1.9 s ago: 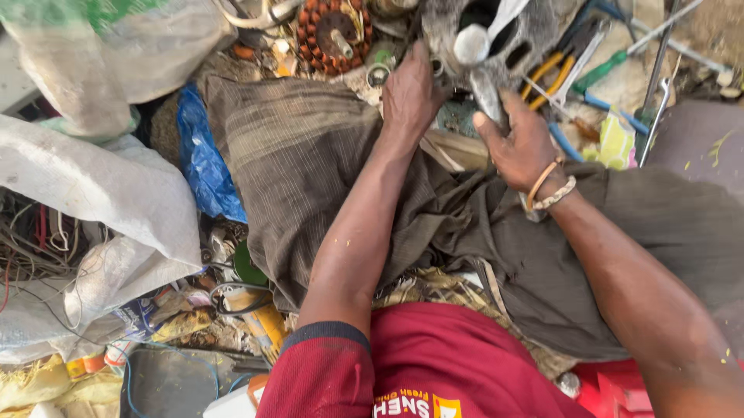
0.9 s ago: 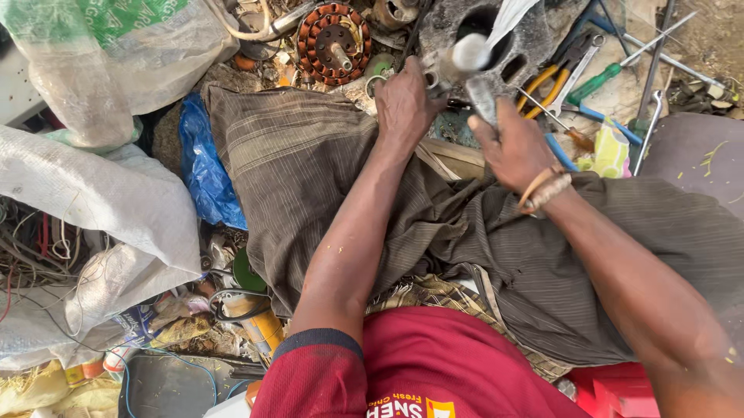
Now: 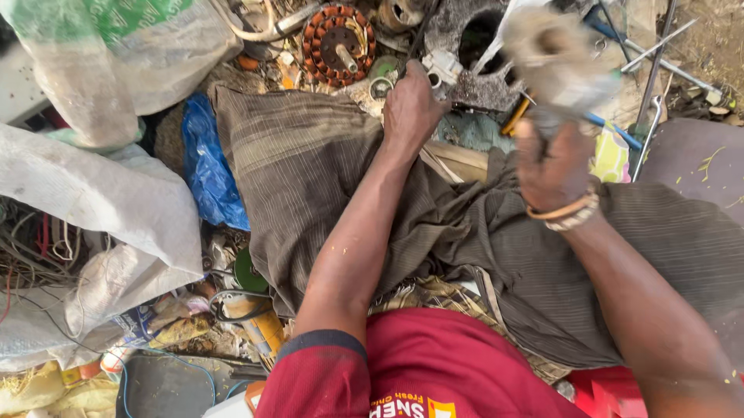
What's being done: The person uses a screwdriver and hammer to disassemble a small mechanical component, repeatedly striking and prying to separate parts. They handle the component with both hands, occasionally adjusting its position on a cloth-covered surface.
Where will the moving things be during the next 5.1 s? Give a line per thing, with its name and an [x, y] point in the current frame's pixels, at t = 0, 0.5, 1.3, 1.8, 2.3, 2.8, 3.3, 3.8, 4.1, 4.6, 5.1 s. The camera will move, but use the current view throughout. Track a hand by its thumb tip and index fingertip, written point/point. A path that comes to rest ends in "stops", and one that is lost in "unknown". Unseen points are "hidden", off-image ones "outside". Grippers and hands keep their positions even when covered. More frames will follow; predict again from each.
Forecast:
metal-handled hammer: [556, 93] [556, 105] [694, 79] [686, 112] [562, 110] [509, 108] [516, 98] [551, 90] [516, 111] [500, 106] [500, 99]
small silver carburetor: [441, 70] [442, 70] [439, 69] [441, 77] [441, 77] [440, 77] [441, 75] [439, 90] [442, 83] [443, 68] [443, 65]
right hand: [516, 118]/[535, 100] [522, 115]/[536, 114] [630, 104]/[614, 92] [542, 112]/[544, 104] [507, 126]/[513, 106] [510, 128]/[529, 114] [507, 123]/[525, 120] [538, 107]/[554, 99] [500, 129]/[525, 122] [498, 124]/[522, 112] [492, 120]/[515, 117]

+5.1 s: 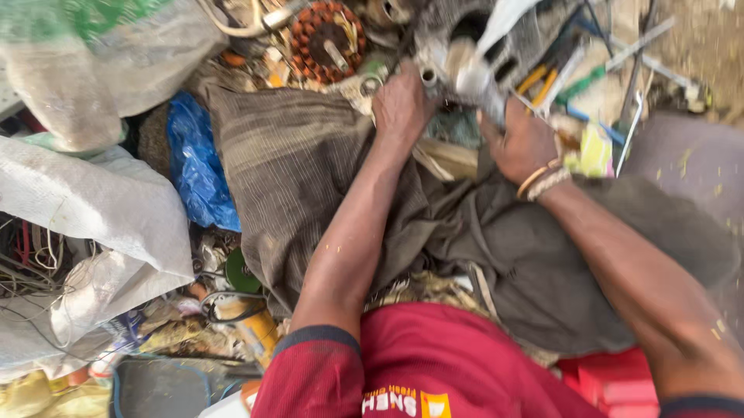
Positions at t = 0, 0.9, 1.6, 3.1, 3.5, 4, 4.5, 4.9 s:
metal-handled hammer: [488, 99] [507, 86] [519, 114] [498, 109] [502, 120] [506, 78] [541, 80] [516, 90]
small silver carburetor: [431, 65] [432, 66] [439, 69] [466, 77] [456, 66] [451, 72] [447, 77] [441, 73]
left hand: [440, 102]/[411, 83] [440, 101]/[412, 80] [450, 101]/[429, 51] [453, 114]/[459, 45] [455, 102]/[441, 33] [453, 110]/[445, 43] [453, 106]/[444, 46] [455, 101]/[441, 43]
right hand: [481, 120]/[503, 117] [502, 112]/[512, 102] [511, 117]/[506, 143] [478, 109]/[516, 40] [487, 134]/[491, 138] [507, 109]/[529, 82] [524, 117]/[556, 89] [503, 119]/[523, 91]

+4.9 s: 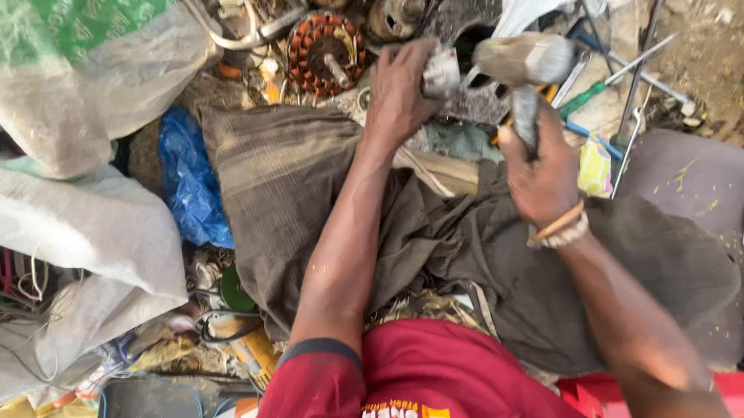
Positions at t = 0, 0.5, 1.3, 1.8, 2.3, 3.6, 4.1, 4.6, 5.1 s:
metal-handled hammer: [524, 102] [470, 195] [465, 173] stops
small silver carburetor: [439, 72] [440, 56] [412, 50] [408, 62] [416, 66] [416, 72] [417, 72] [416, 87] [402, 82]
green-handled screwdriver: [608, 81] [608, 80] [607, 78] [537, 199] [488, 186] [448, 201] [441, 195] [440, 203] [425, 196]
left hand: [453, 102]/[440, 40] [449, 73]/[424, 31] [386, 48]/[385, 27] [383, 40]/[399, 30] [375, 38]/[410, 30] [374, 36]/[398, 32] [372, 38]/[399, 36] [388, 51]/[396, 58] [370, 44]/[389, 47]
right hand: [508, 130]/[529, 100] [469, 188]/[478, 196] [570, 129]/[561, 119] [510, 244]/[513, 217] [461, 230]/[504, 197] [474, 225]/[490, 205] [466, 221]/[483, 203] [480, 218]/[458, 208] [442, 216]/[448, 191]

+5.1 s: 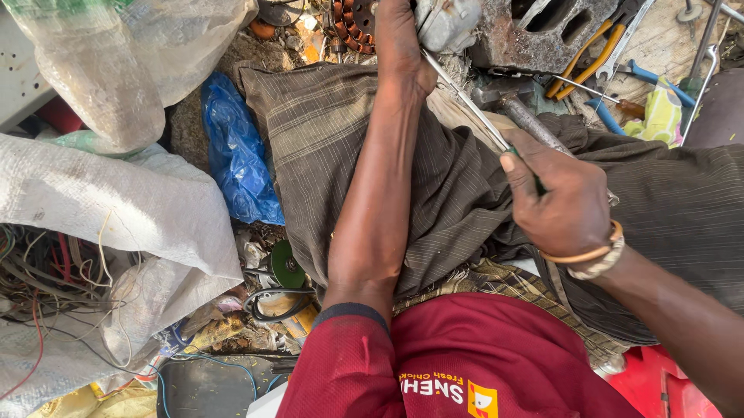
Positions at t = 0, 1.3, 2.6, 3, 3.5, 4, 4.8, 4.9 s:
small silver carburetor: [448, 21] [419, 68] [409, 41] [426, 57] [460, 77] [432, 56] stops
green-handled screwdriver: [494, 134] [483, 173] [493, 133] [544, 113] [478, 82] [511, 180] [495, 171] [492, 170]
left hand: outside [382, 17]/[405, 22] outside [384, 14]/[408, 15] [441, 37]/[444, 29] [399, 15]/[421, 12] [394, 21]/[415, 17] [393, 22]/[414, 16]
right hand: [508, 158]/[512, 131] [509, 187]/[486, 171] [514, 170]/[502, 138] [528, 144]/[534, 132] [462, 110]/[506, 78] [524, 207]/[533, 182] [504, 198]/[512, 174] [503, 199]/[512, 176]

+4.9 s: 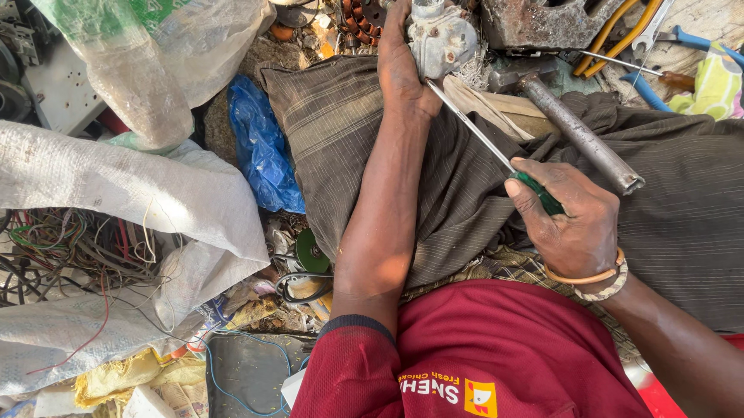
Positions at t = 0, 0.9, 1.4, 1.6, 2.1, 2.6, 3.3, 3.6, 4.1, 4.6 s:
small silver carburetor: [442, 38] [441, 37] [427, 32] [433, 31] [461, 58] [450, 54] [453, 56] [445, 61] [431, 50] [484, 21]
green-handled screwdriver: [500, 156] [502, 138] [503, 127] [526, 131] [503, 53] [511, 177] [507, 177] [500, 173] [511, 149] hidden
left hand: [401, 5]/outside [401, 3]/[412, 9] [391, 5]/[406, 5] [392, 1]/outside [415, 7]/[444, 11] [396, 16]/[420, 15] [412, 21]/[422, 17] [412, 20]/[418, 23] [389, 25]/[392, 26] [444, 20]/[440, 16]
right hand: [511, 187]/[522, 162] [523, 158]/[519, 129] [529, 159]/[529, 127] [538, 159]/[552, 133] [460, 110]/[500, 63] [520, 216]/[529, 179] [529, 209]/[516, 180] [531, 191]/[504, 174] [528, 184]/[528, 154] [715, 43]/outside

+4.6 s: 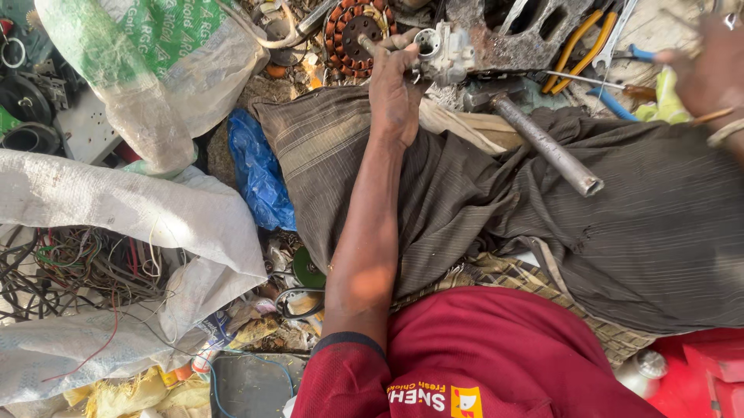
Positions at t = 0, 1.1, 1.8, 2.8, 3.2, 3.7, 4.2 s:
metal-handled hammer: [527, 128] [604, 40] outside [627, 8] [532, 37] [537, 59] [730, 20]
small silver carburetor: [445, 53] [469, 42] [478, 40] [477, 34] [478, 28] [480, 36] [486, 41]
left hand: [410, 54]/[407, 51] [483, 83]/[441, 14] [468, 78]/[447, 26] [462, 76]/[449, 27] [470, 75]/[453, 15] [466, 76]/[451, 24] [479, 79]/[451, 17]
right hand: [640, 63]/[693, 34] [582, 119]/[626, 54] [708, 40]/outside [587, 70]/[618, 57] [547, 97]/[563, 83] [562, 109]/[566, 86] [619, 64]/[646, 80]

